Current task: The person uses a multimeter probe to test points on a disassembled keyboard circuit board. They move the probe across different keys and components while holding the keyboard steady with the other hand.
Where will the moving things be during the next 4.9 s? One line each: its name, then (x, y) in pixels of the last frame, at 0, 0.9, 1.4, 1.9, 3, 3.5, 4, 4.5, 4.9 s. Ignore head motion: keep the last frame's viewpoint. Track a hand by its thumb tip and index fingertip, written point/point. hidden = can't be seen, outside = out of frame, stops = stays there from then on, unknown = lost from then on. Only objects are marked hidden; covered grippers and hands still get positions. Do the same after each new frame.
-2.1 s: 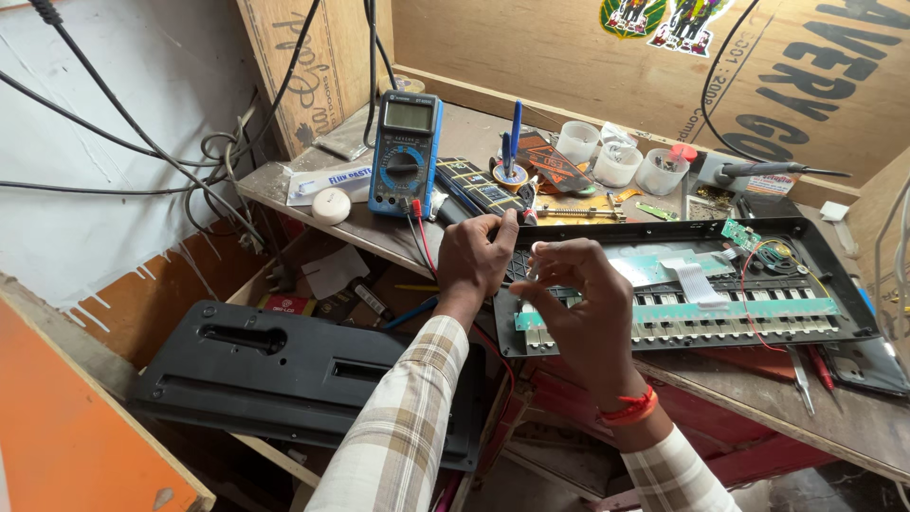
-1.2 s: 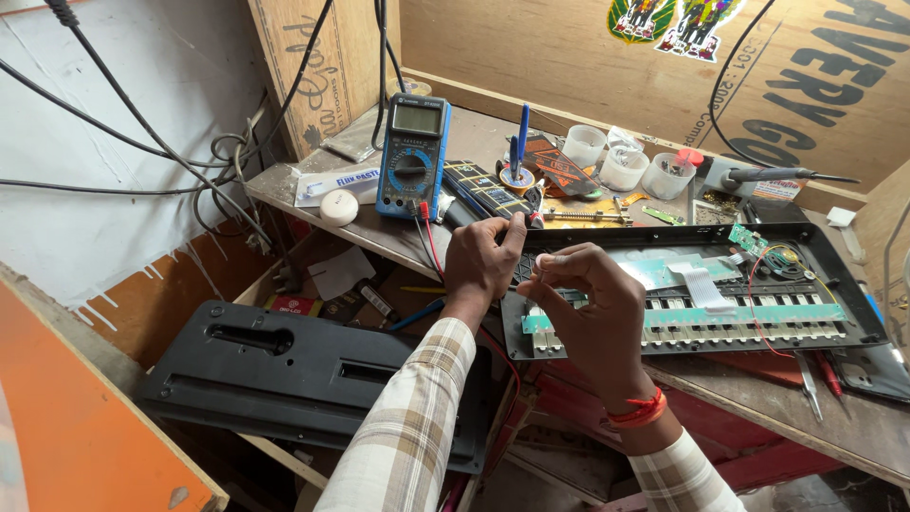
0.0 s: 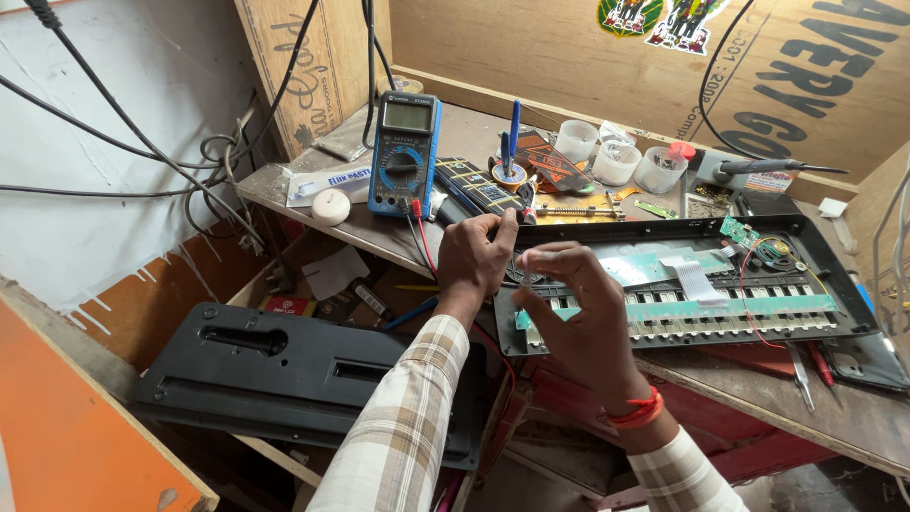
silver precision screwdriver: (523, 273) (533, 271) (537, 268) (534, 274) (540, 268) (541, 273) (563, 267) (529, 302) (530, 304)
right hand: (516, 295)/(532, 267) (515, 293)/(538, 258) (523, 285)/(541, 248) (523, 293)/(536, 252) (522, 283)/(545, 248) (522, 287)/(551, 249) (560, 269)/(561, 222) (513, 309)/(523, 297) (515, 308)/(519, 290)

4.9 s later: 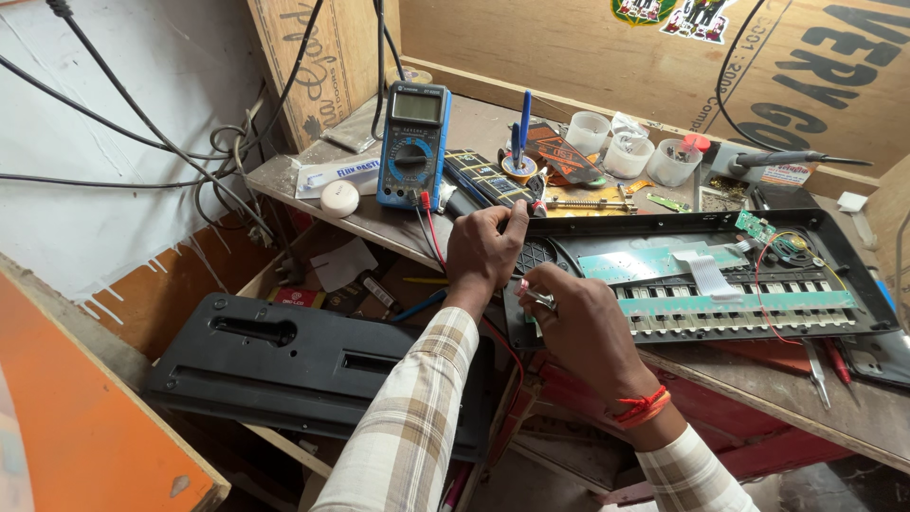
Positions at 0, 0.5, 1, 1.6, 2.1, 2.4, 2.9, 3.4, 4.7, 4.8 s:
silver precision screwdriver: (539, 297) (536, 299) (540, 297) (496, 385) (455, 467) (509, 445) (848, 315) outside (906, 277) (908, 275)
open black toy keyboard: (695, 279) (695, 280) (695, 279) (692, 281) (689, 281) (684, 286) (649, 287) (640, 287) stops
left hand: (523, 198)/(515, 233) (524, 197)/(518, 227) (523, 199)/(515, 237) (522, 196)/(516, 233) (522, 197)/(516, 233) (518, 198)/(509, 223) (508, 199)/(494, 230) (504, 200)/(492, 227) stops
right hand: (523, 301)/(528, 283) (519, 307)/(528, 285) (524, 296)/(531, 279) (443, 498)/(443, 487) (459, 500)/(434, 453) (520, 465)/(490, 404) (849, 319)/(896, 259) outside (872, 269)/outside (879, 267)/outside

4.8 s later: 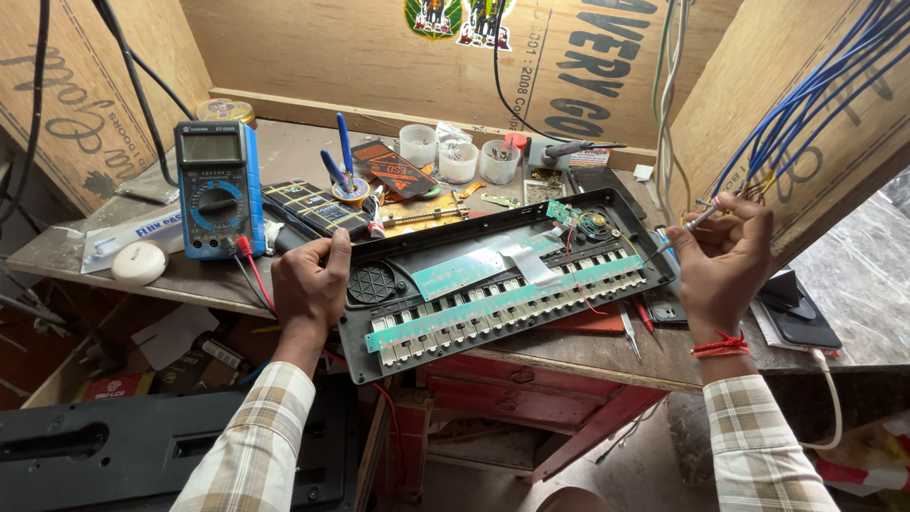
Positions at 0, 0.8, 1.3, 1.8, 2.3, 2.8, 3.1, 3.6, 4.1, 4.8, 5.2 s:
silver precision screwdriver: (690, 226) (701, 232) (701, 241) (700, 241) (693, 244) (694, 242) (687, 244) (671, 242) (674, 249) (674, 248) (685, 248)
right hand: (671, 223)/(719, 201) (676, 229)/(731, 217) (683, 242)/(737, 231) (684, 235)/(736, 236) (691, 232)/(735, 240) (695, 240)/(736, 232) (687, 231)/(724, 237) (662, 241)/(695, 254) (688, 241)/(701, 245) (669, 242)/(702, 244) (699, 235)/(725, 241)

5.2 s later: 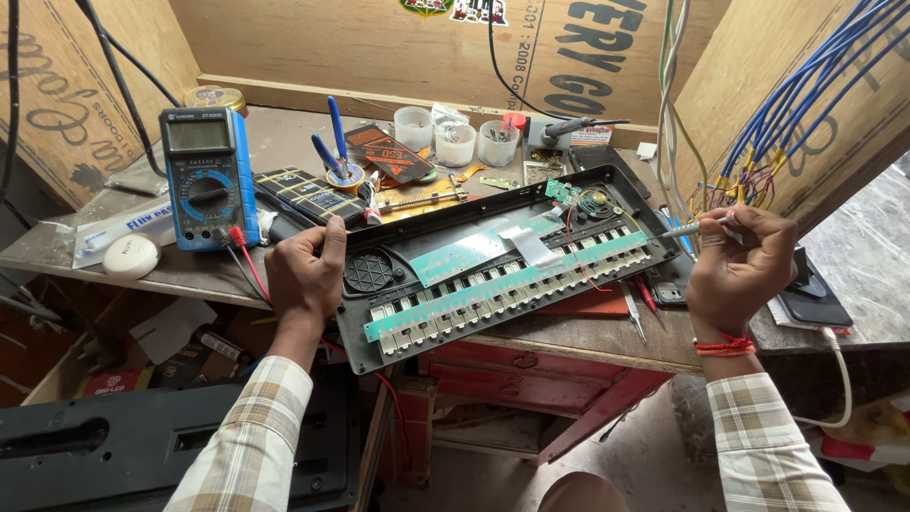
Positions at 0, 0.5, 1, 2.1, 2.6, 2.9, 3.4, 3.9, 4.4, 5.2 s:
silver precision screwdriver: (691, 228) (692, 228) (699, 223) (573, 210) (504, 239) (506, 223) (516, 227) (588, 196) (654, 189) (673, 173)
wide green circuit board with ribbon cable: (481, 247) (481, 247) (481, 247) (481, 247) (468, 255) (474, 230) (474, 245) (484, 244) stops
right hand: (705, 213)/(732, 219) (708, 213)/(736, 217) (703, 213)/(742, 214) (556, 206)/(542, 184) (493, 270)/(469, 223) (488, 251)/(485, 215) (496, 248)/(497, 226) (569, 178)/(553, 173) (640, 162)/(650, 163) (639, 190)/(715, 141)

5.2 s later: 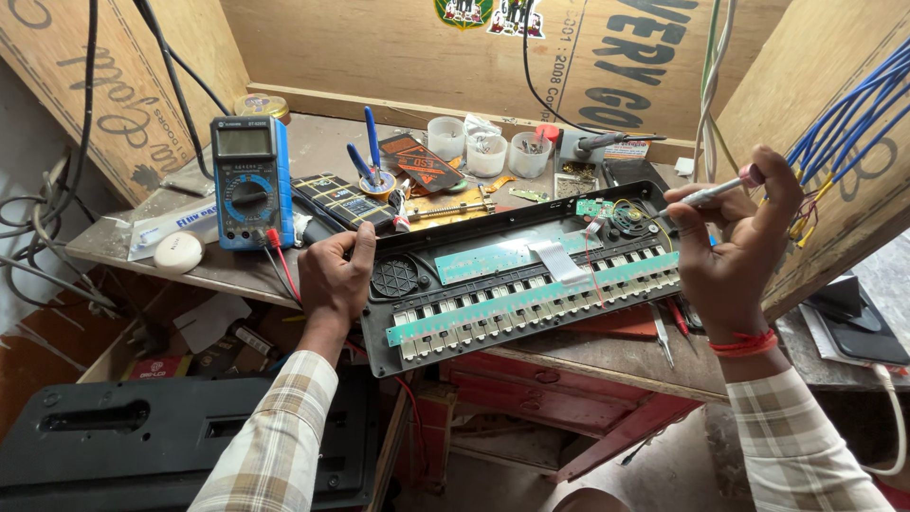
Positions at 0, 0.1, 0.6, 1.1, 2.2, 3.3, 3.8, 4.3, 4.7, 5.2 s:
silver precision screwdriver: (710, 192) (714, 196) (681, 194) (673, 200) (668, 202) (676, 199) (677, 200) (668, 202) (664, 198) (660, 198)
right hand: (672, 208)/(756, 160) (673, 205)/(761, 164) (659, 202)/(713, 169) (655, 208)/(700, 180) (646, 207)/(690, 181) (647, 204)/(696, 183) (646, 204)/(694, 184) (638, 206)/(687, 184) (639, 206)/(678, 177) (640, 210)/(675, 177)

